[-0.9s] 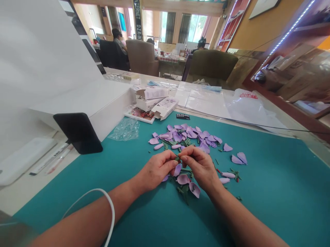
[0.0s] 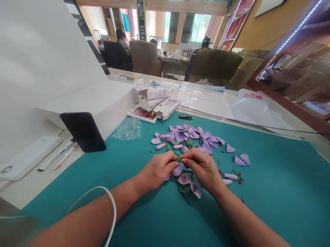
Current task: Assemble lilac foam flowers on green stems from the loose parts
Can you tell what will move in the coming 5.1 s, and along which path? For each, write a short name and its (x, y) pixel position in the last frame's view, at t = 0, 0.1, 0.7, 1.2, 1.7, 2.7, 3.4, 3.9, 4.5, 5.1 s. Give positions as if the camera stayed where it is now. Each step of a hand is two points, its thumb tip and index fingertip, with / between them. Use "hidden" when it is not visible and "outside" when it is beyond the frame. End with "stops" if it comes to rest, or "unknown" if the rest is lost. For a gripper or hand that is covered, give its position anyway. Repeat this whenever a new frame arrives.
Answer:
black smartphone: (84, 132) (84, 132) (84, 132) (80, 131) (87, 132) (87, 135) stops
long green stem: (178, 160) (179, 160) (178, 158) (168, 163) (168, 163) (159, 176) (144, 211) (154, 183) (148, 194) (147, 197)
left hand: (179, 163)/(176, 169) (179, 163)/(176, 169) (180, 165)/(178, 169) (105, 135)/(74, 120) (101, 133)/(60, 126) (87, 142)/(84, 132) (87, 147)/(87, 135) (87, 146)/(87, 135) (84, 140)/(87, 136) (87, 142)/(88, 136)
right hand: (183, 159)/(181, 162) (182, 160)/(180, 163) (181, 160)/(180, 162) (183, 159)/(182, 159) (184, 158)/(181, 159) (172, 167)/(171, 170) (152, 189)/(157, 195) (166, 170)/(166, 175) (160, 180)/(161, 186) (157, 181)/(161, 188)

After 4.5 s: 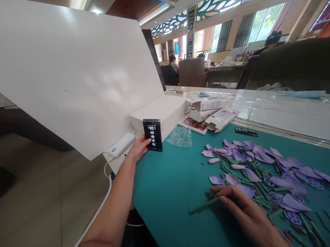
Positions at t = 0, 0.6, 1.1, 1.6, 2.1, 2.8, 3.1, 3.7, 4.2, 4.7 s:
left hand: (152, 138)/(152, 135) (153, 140)/(152, 136) (147, 130)/(151, 133) (153, 138)/(153, 135) (157, 144)/(153, 136) (158, 143)/(153, 135) (158, 141)/(152, 135) (154, 136)/(151, 132) stops

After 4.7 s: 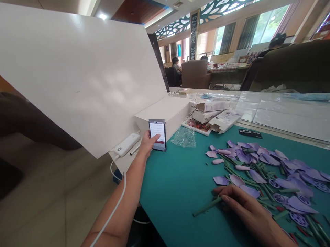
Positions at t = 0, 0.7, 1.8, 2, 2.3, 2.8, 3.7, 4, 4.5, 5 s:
long green stem: (208, 207) (208, 206) (208, 206) (207, 206) (208, 207) (208, 207) (241, 185) (257, 180) (250, 179) (250, 180)
left hand: (160, 134)/(155, 132) (163, 140)/(156, 133) (150, 131)/(153, 132) (150, 131)/(153, 133) (151, 131)/(153, 132) (151, 131)/(152, 133) (266, 180)/(252, 190) (279, 184)/(260, 189) (263, 182)/(262, 186) (262, 186)/(262, 185)
right hand: (220, 193)/(220, 202) (220, 193)/(222, 203) (220, 193)/(220, 202) (220, 193)/(221, 202) (221, 193)/(220, 202) (221, 193)/(220, 201) (261, 181)/(256, 183) (264, 177)/(266, 183) (318, 185)/(311, 190) outside

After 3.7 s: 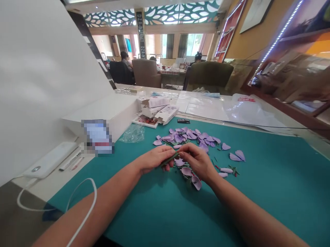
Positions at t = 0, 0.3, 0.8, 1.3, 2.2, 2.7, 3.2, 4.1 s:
long green stem: (169, 160) (178, 153) (177, 154) (178, 155) (180, 157) (178, 158) (181, 159) (184, 162)
green stem segment: hidden hidden hidden hidden (206, 154) (188, 159) (189, 160) (193, 160)
left hand: (180, 151)/(175, 161) (186, 151)/(180, 159) (182, 153)/(184, 156) (182, 156)/(184, 156) (182, 159)/(186, 157) (182, 160)/(186, 158) (182, 158)/(185, 160) (184, 163)/(189, 161)
right hand: (179, 153)/(178, 155) (182, 150)/(183, 153) (207, 145)/(205, 149) (219, 159)/(216, 162) (205, 154)/(206, 153) (188, 160)/(191, 160) (190, 158)/(189, 159) (189, 162)/(192, 162)

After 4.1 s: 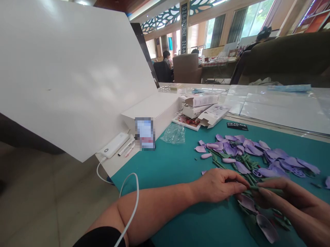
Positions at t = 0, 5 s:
green stem segment: (266, 190) (254, 191)
left hand: (247, 189)/(254, 188) (248, 196)/(241, 194)
right hand: (259, 192)/(260, 191) (246, 199)/(248, 199)

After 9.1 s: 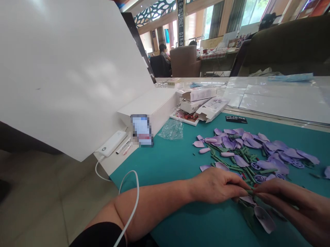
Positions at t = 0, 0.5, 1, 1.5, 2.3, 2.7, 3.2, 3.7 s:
long green stem: (249, 191) (251, 191) (245, 186) (245, 184) (242, 182) (243, 182) (243, 182) (240, 178)
small green stem piece: (255, 191) (257, 193) (251, 186) (249, 186) hidden hidden hidden hidden
left hand: (249, 196)/(255, 194) (248, 195)/(256, 198) (248, 189)/(249, 196) (251, 187)/(248, 195) (251, 186)/(247, 188) (251, 187)/(249, 189) (250, 187)/(248, 188) (247, 183)/(248, 178)
right hand: (259, 195)/(256, 195) (255, 193)/(253, 196) (254, 186)/(252, 189) (252, 184)/(251, 189) (275, 171)/(264, 169) (278, 173)/(267, 172) (272, 177)/(270, 176) (272, 174)/(268, 165)

